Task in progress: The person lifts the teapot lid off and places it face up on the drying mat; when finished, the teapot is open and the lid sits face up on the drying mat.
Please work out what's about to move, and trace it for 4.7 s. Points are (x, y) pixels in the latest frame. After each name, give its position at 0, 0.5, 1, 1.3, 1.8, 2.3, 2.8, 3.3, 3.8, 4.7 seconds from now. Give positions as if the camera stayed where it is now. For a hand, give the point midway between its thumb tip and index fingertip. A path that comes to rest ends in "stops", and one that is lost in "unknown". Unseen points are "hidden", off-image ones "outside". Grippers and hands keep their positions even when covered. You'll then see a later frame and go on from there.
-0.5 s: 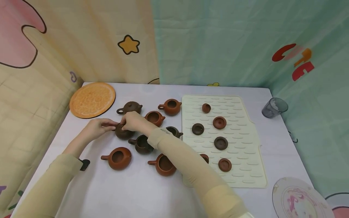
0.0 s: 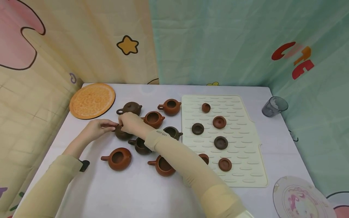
small dark brown teapot lid: (122, 127) (120, 123) (179, 104) (216, 104) (237, 110) (234, 115) stops
left hand: (114, 128) (113, 128) (113, 128) (114, 128) (113, 128) (113, 128) (113, 128) (113, 127) (114, 111) (120, 109)
right hand: (119, 127) (121, 122) (179, 101) (215, 100) (237, 105) (235, 109) (236, 110) (238, 106) (197, 92) (128, 104)

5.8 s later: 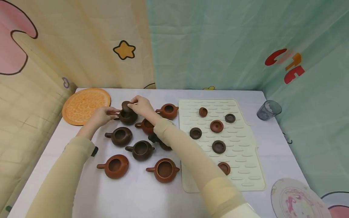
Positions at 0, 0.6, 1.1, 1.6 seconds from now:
dark brown teapot lid: (127, 107) (195, 106) (234, 124) (237, 133)
right hand: (128, 104) (194, 103) (238, 117) (236, 127)

